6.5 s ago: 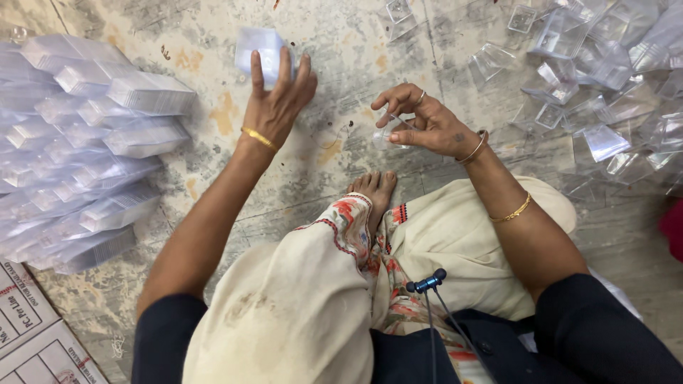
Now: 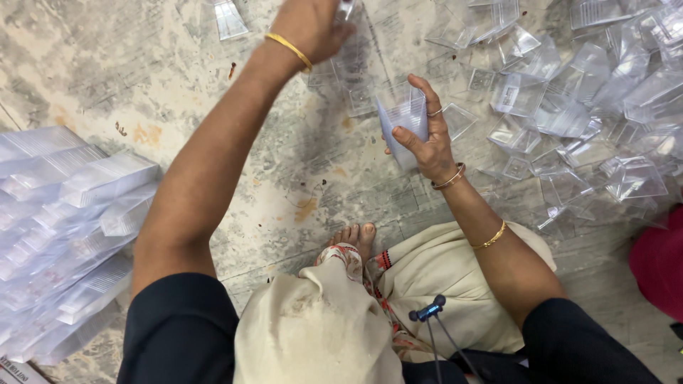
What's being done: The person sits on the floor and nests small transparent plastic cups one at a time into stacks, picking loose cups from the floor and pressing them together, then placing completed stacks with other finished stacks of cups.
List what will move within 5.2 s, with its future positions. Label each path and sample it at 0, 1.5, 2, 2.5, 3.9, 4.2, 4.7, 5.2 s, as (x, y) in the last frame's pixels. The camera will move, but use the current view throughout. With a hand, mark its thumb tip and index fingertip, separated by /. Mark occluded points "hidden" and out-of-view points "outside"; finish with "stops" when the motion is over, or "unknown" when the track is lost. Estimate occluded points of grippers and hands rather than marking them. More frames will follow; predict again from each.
stack of clear plastic cups: (403, 128) (407, 122) (398, 125) (397, 123) (351, 181) (347, 179) (351, 184) (355, 187)
right hand: (392, 132)/(412, 79) (394, 138)/(423, 77) (388, 150)/(415, 86) (384, 150)/(413, 83) (365, 190)/(354, 157) (365, 187)/(354, 160) (362, 192)/(348, 165) (364, 197)/(354, 167)

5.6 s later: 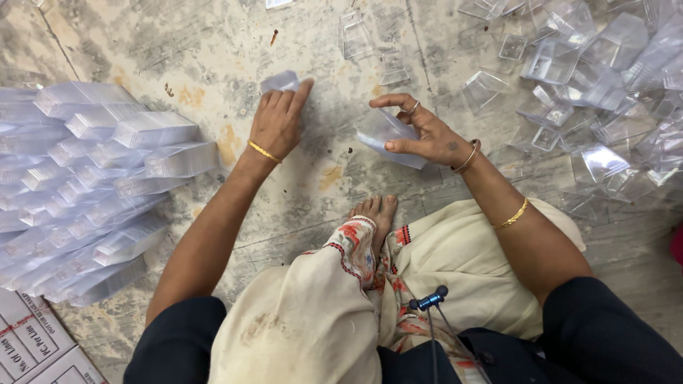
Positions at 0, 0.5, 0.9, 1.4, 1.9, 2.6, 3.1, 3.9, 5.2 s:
stack of clear plastic cups: (391, 139) (387, 135) (383, 133) (383, 130) (372, 125) (274, 98) (275, 96) (272, 103) (274, 83)
left hand: (299, 108)/(307, 71) (362, 137)/(364, 126) (367, 140)/(356, 105) (364, 135)/(362, 110) (360, 131)/(350, 124) (282, 111)/(278, 69) (373, 148)/(374, 140) (276, 117)/(269, 104) (302, 101)/(274, 47)
right hand: (388, 148)/(377, 107) (388, 148)/(380, 119) (388, 146)/(380, 116) (390, 143)/(386, 107) (391, 134)/(395, 113) (397, 139)/(387, 103) (385, 149)/(384, 115) (391, 140)/(390, 111) (402, 132)/(399, 103)

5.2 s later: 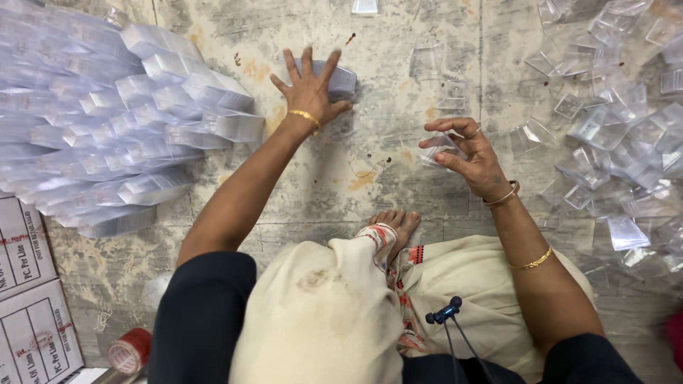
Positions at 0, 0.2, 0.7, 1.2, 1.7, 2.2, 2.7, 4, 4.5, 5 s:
stack of clear plastic cups: (329, 81) (326, 80) (237, 160) (204, 158) stops
stack of clear plastic cups: (441, 151) (448, 149) (451, 146) (607, 244) (556, 178) (516, 111) (501, 119) (522, 129) (535, 108) (532, 121)
left hand: (347, 106)/(337, 50) (340, 98)/(325, 58) (246, 156)/(200, 157) (265, 169)/(233, 165) (288, 159)/(257, 140) (337, 85)/(339, 80) (452, 63)/(475, 18) (533, 47)/(562, 12) (480, 50)/(482, 45) (546, 80)/(544, 81)
right hand: (437, 158)/(442, 131) (443, 156)/(448, 128) (435, 160)/(452, 119) (582, 245)/(672, 234) (542, 176)/(616, 143) (501, 107)/(540, 82) (490, 125)/(517, 100) (550, 154)/(531, 104) (542, 116)/(560, 75) (529, 122)/(560, 92)

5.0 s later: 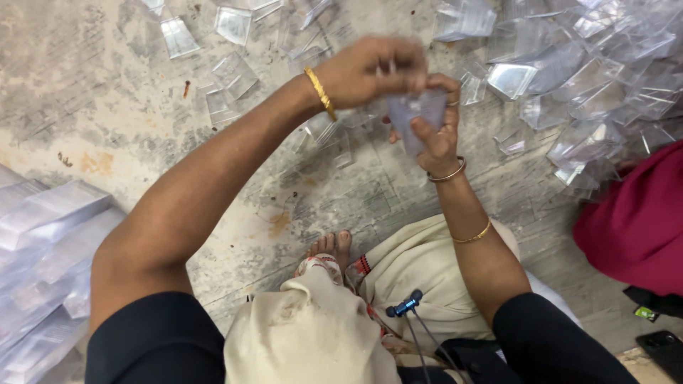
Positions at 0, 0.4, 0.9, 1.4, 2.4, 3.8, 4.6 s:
stack of clear plastic cups: (416, 117) (455, 101) (468, 110) (406, 116) (373, 139) (388, 130) (376, 147)
short stack of clear plastic cups: (465, 20) (485, 25) (474, 38) hidden hidden hidden hidden
left hand: (412, 76)/(411, 71) (498, 30)/(495, 7) (476, 60)/(489, 41) (378, 96)/(394, 60) (367, 123)/(369, 113) (311, 116)/(302, 99) (210, 92)/(215, 84)
right hand: (414, 123)/(430, 79) (484, 95)/(483, 73) (494, 104)/(498, 79) (402, 133)/(431, 72) (364, 152)/(376, 94) (387, 139)/(397, 77) (391, 152)/(375, 86)

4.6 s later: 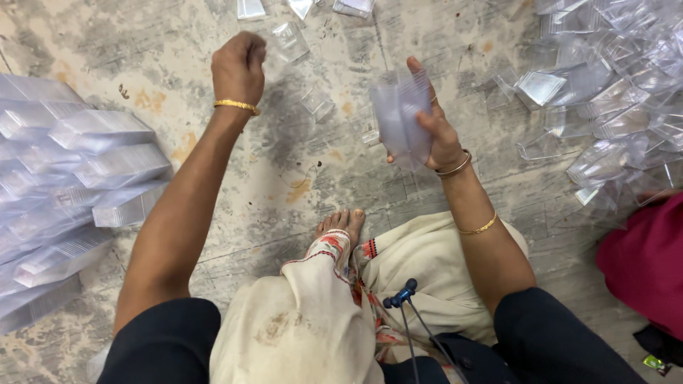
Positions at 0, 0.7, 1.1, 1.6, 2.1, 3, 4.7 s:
stack of clear plastic cups: (403, 117) (421, 125) (428, 126) (424, 144) (431, 120) (432, 110) (383, 124)
left hand: (259, 51)/(265, 45) (313, 117)/(331, 99) (322, 50)/(311, 47) (376, 119)/(384, 107) (319, 142)/(318, 132) (121, 359)/(100, 363) (336, 42)/(353, 40)
right hand: (417, 119)/(412, 61) (456, 96)/(420, 59) (458, 95)/(418, 61) (442, 111)/(395, 93) (452, 96)/(406, 77) (443, 77)/(410, 77) (387, 139)/(396, 90)

